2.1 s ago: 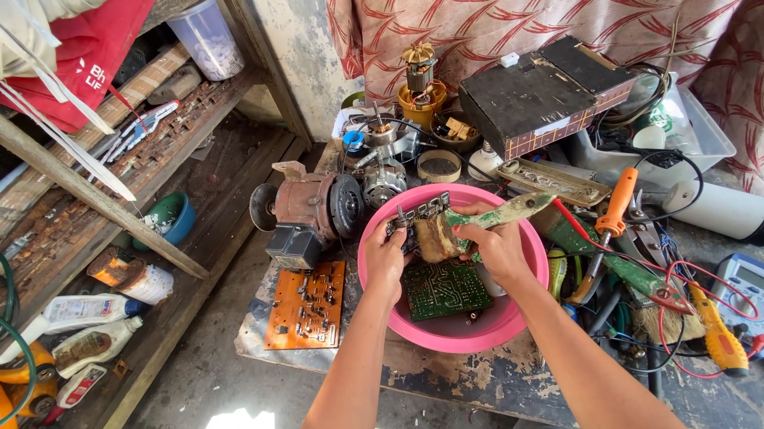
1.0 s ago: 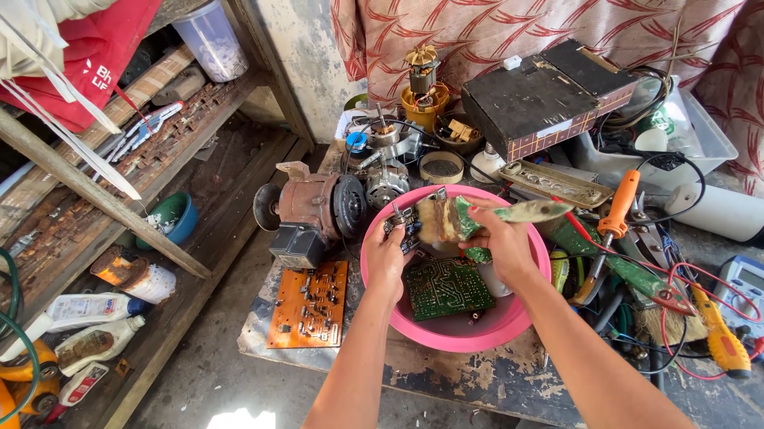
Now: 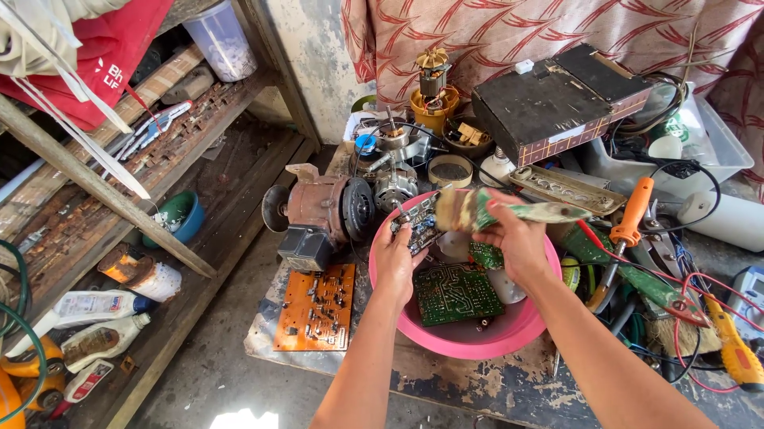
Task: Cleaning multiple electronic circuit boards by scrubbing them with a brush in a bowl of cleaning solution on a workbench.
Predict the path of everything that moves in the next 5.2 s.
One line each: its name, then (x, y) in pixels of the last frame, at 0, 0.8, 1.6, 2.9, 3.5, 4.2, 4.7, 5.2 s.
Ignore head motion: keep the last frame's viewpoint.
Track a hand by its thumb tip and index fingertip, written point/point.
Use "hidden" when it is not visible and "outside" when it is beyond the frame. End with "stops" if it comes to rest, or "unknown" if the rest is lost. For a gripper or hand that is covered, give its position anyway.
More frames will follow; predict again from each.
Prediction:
green-handled paintbrush: (504, 211) (498, 224) (493, 220) (505, 229) (483, 238) (512, 221) (505, 226) (499, 239)
dark circuit board with blue and silver components: (423, 220) (421, 219) (418, 225) (425, 222) (416, 221) (430, 232) (428, 233) (428, 244)
left hand: (405, 228)/(397, 218) (402, 226)/(392, 216) (402, 229)/(395, 217) (405, 231)/(390, 225) (406, 229)/(404, 219) (409, 232)/(400, 220) (405, 235)/(396, 225) (408, 236)/(394, 233)
right hand: (491, 205)/(489, 193) (480, 219)/(481, 205) (484, 216)/(479, 197) (493, 227)/(488, 212) (463, 239)/(462, 220) (503, 213)/(500, 201) (496, 223)/(489, 212) (486, 237)/(479, 223)

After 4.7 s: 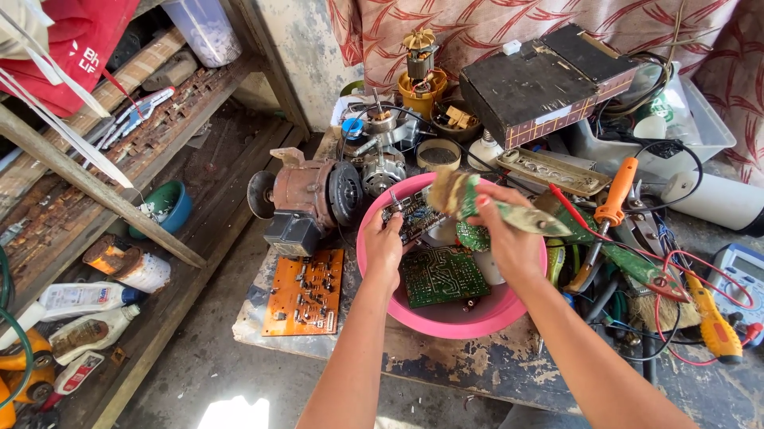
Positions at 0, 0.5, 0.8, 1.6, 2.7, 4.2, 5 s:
green-handled paintbrush: (492, 206) (486, 220) (483, 218) (491, 221) (497, 221) (505, 203) (505, 204)
dark circuit board with blue and silver components: (417, 217) (417, 228) (417, 227) (297, 266) (321, 281) stops
large maroon circuit board with green underside: (444, 275) (444, 275) (444, 275) (444, 275) (444, 275) (414, 200) (443, 249)
left hand: (393, 219)/(385, 210) (396, 221)/(383, 217) (402, 220)/(390, 212) (259, 286)/(263, 287) (408, 244)/(412, 231) (423, 224)/(415, 213) (438, 241)/(413, 239)
right hand: (482, 204)/(476, 192) (473, 218)/(466, 204) (473, 212)/(466, 201) (479, 208)/(474, 207) (491, 208)/(481, 205) (520, 187)/(504, 183) (516, 189)/(502, 185)

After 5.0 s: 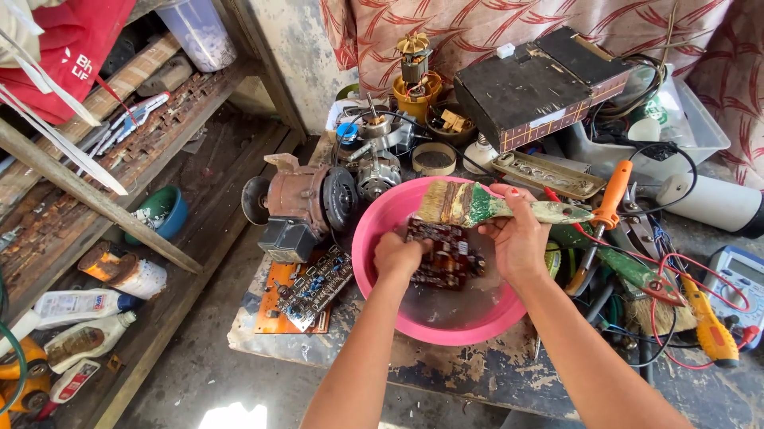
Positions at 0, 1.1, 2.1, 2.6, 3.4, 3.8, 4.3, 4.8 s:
green-handled paintbrush: (499, 207) (479, 216) (489, 216) (485, 218) (477, 222) (476, 226) (491, 217) (484, 220)
large maroon circuit board with green underside: (438, 253) (425, 239) (424, 235) (425, 240) (426, 239) (417, 238) stops
left hand: (433, 244)/(408, 242) (412, 251)/(407, 235) (413, 245)/(405, 223) (408, 248)/(401, 231) (419, 251)/(406, 225) (417, 248)/(403, 226) stops
right hand: (510, 192)/(496, 188) (439, 213)/(447, 193) (467, 220)/(468, 201) (458, 222)/(455, 200) (456, 224)/(457, 204) (455, 229)/(451, 211) (474, 218)/(471, 200) (460, 221)/(459, 201)

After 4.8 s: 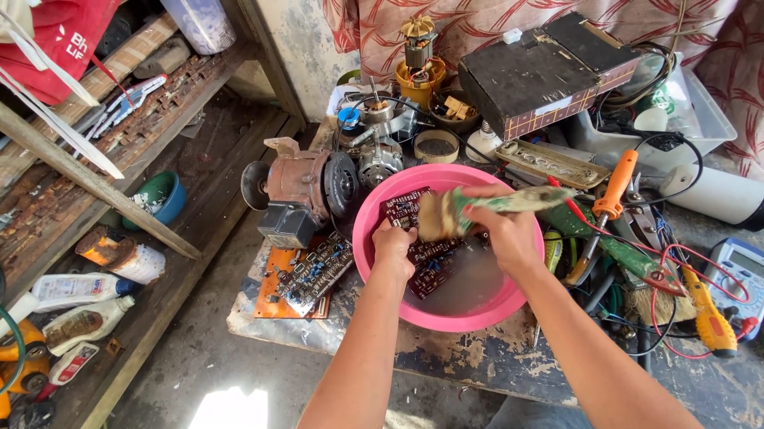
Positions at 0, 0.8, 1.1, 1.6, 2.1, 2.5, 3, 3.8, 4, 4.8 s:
green-handled paintbrush: (487, 207) (472, 210) (469, 212) (479, 204) (494, 202) (489, 207) (483, 212) (492, 206) (484, 212) (482, 210)
right hand: (463, 208)/(462, 188) (447, 216)/(442, 197) (443, 217)/(441, 199) (459, 208)/(455, 190) (475, 203)/(470, 185) (465, 210)/(465, 192) (463, 217)/(456, 198) (476, 207)/(469, 189) (462, 216)/(459, 197) (463, 212)/(459, 194)

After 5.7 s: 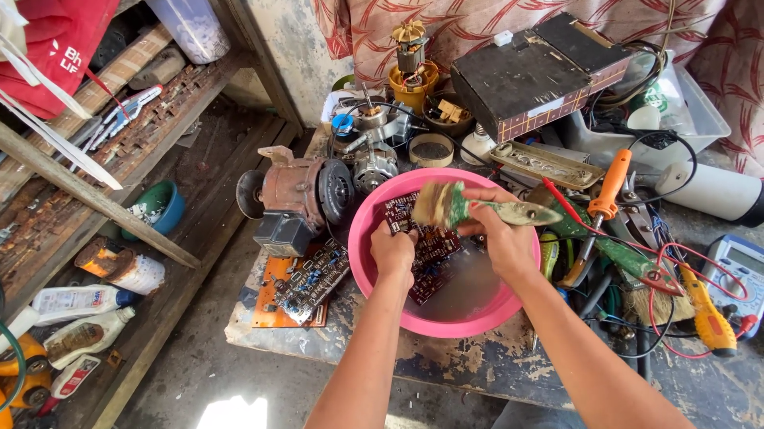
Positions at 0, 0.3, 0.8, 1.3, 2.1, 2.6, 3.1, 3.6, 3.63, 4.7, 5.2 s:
green-handled paintbrush: (480, 210) (490, 212) (480, 219) (475, 223) (484, 214) (478, 219) (495, 209) (489, 213) (489, 212) (495, 210) (498, 211)
large maroon circuit board with green underside: (419, 229) (415, 224) (412, 227) (408, 223) (410, 227) (409, 228) (337, 200) (298, 272) (303, 273) (319, 277) (319, 277)
left hand: (414, 235)/(407, 224) (414, 234)/(406, 224) (408, 230)/(399, 222) (404, 228)/(396, 220) (406, 228)/(397, 221) (404, 229)/(395, 220) (334, 213)/(319, 201) (287, 276)/(272, 276) (293, 275)/(275, 272) (432, 271)/(410, 236) (437, 263)/(427, 233)
right hand: (471, 206)/(464, 194) (481, 208)/(473, 193) (467, 224)/(456, 210) (465, 220)/(457, 210) (476, 213)/(469, 200) (469, 218)/(461, 206) (486, 203)/(483, 196) (476, 206)/(474, 201) (476, 206)/(474, 201) (484, 204)/(482, 198) (487, 202)/(485, 195)

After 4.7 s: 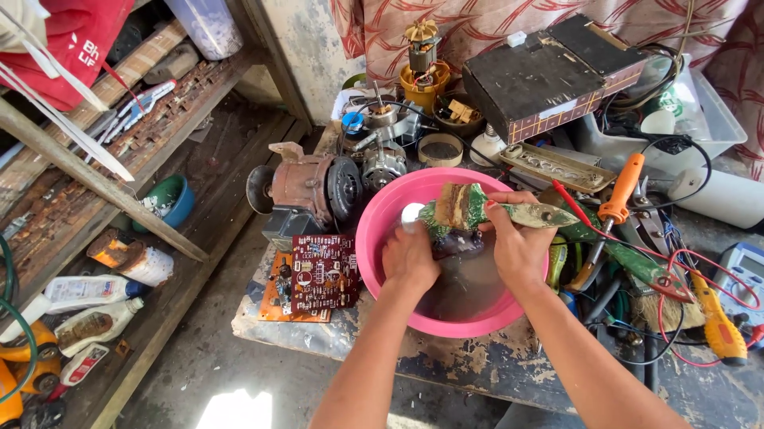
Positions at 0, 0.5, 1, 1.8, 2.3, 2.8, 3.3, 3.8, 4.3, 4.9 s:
narrow maroon circuit board: (458, 244) (458, 244) hidden hidden hidden hidden (430, 247) (429, 236) (428, 235) (432, 230)
round green circuit board: (433, 218) (433, 218) (433, 218) (421, 237) (416, 225) (402, 222) stops
left hand: (436, 271)/(415, 235) (442, 263)/(433, 232) (421, 253)/(422, 253) (423, 230)/(426, 228) (428, 258)/(428, 229) (449, 252)/(438, 218) (417, 207)/(436, 226) (422, 209)/(436, 230) (420, 211)/(432, 229) (419, 208)/(428, 223)
right hand: (490, 204)/(489, 198) (494, 203)/(492, 195) (495, 203)/(495, 198) (462, 217)/(466, 198) (486, 210)/(492, 197) (491, 205)/(496, 190) (471, 212)/(476, 195) (485, 209)/(488, 193) (485, 203)/(493, 185) (463, 217)/(467, 197)

